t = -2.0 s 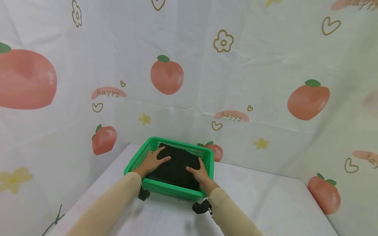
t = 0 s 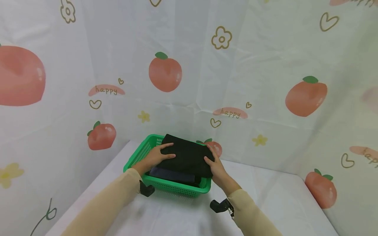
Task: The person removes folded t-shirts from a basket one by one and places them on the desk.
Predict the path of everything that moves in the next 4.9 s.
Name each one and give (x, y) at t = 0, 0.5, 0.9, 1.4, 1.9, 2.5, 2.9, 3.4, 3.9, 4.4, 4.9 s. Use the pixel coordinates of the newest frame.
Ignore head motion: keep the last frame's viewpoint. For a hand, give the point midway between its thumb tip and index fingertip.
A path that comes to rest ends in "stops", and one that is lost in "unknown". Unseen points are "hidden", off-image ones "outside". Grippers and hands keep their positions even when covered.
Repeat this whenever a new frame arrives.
folded black t-shirt: (186, 157) (203, 160) (216, 161) (230, 162) (243, 166) (253, 175) (253, 179) (251, 183) stops
left hand: (172, 150) (187, 151) (200, 152) (213, 153) (227, 159) (237, 168) (237, 173) (234, 179) (234, 178) (233, 166) (175, 144)
right hand: (205, 151) (223, 156) (235, 158) (250, 160) (265, 164) (272, 173) (271, 177) (269, 183) (277, 181) (250, 161) (203, 155)

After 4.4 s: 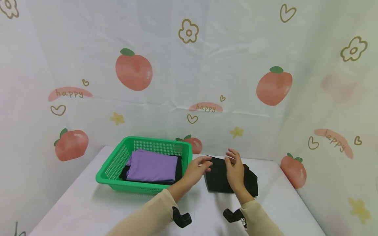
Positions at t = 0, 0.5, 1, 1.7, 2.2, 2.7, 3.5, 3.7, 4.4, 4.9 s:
left hand: (210, 161) (151, 145) (135, 147) (140, 156) stops
right hand: (226, 154) (179, 153) (171, 153) (169, 161) (169, 162) (168, 163) (166, 165) stops

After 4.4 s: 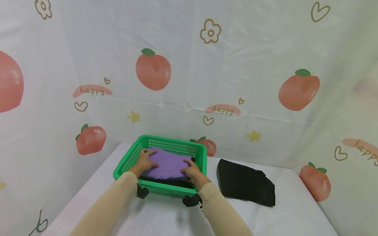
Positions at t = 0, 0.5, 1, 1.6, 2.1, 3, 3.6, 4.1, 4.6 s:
left hand: (154, 158) (155, 158) (156, 159) (155, 159) (153, 157) (156, 160) (156, 160) (156, 156) (157, 151)
right hand: (180, 166) (180, 166) (180, 166) (180, 167) (180, 166) (180, 167) (181, 167) (182, 164) (186, 159)

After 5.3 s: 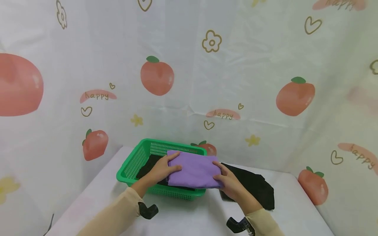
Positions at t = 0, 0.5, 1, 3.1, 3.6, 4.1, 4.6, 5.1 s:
folded purple t-shirt: (194, 170) (213, 180) (235, 193) (297, 223) (300, 228) (296, 224) stops
left hand: (179, 159) (198, 172) (218, 183) (279, 220) (278, 225) (263, 221) (217, 183) (155, 150)
right hand: (211, 170) (232, 180) (252, 192) unknown

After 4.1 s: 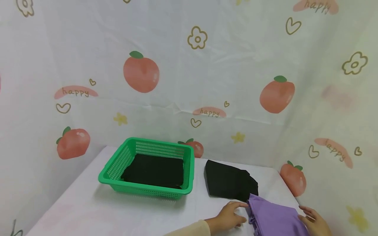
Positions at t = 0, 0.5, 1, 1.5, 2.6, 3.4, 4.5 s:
left hand: (247, 215) (203, 181) (140, 149) (136, 151) (141, 163) (141, 167) (140, 163)
right hand: (297, 212) (250, 178) (190, 157) (172, 162) (171, 168) (168, 170) (166, 168)

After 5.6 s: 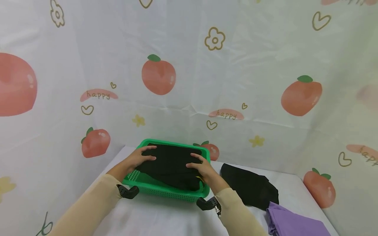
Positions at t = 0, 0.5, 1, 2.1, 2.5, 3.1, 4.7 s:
folded black t-shirt with yellow tag: (172, 165) (181, 170) (195, 178) (226, 199) (237, 204) (249, 213) (240, 218)
left hand: (153, 153) (161, 157) (173, 164) (203, 183) (214, 189) (226, 200) (218, 213)
right hand: (187, 160) (200, 164) (213, 173) (245, 193) (256, 199) (270, 209) (261, 224)

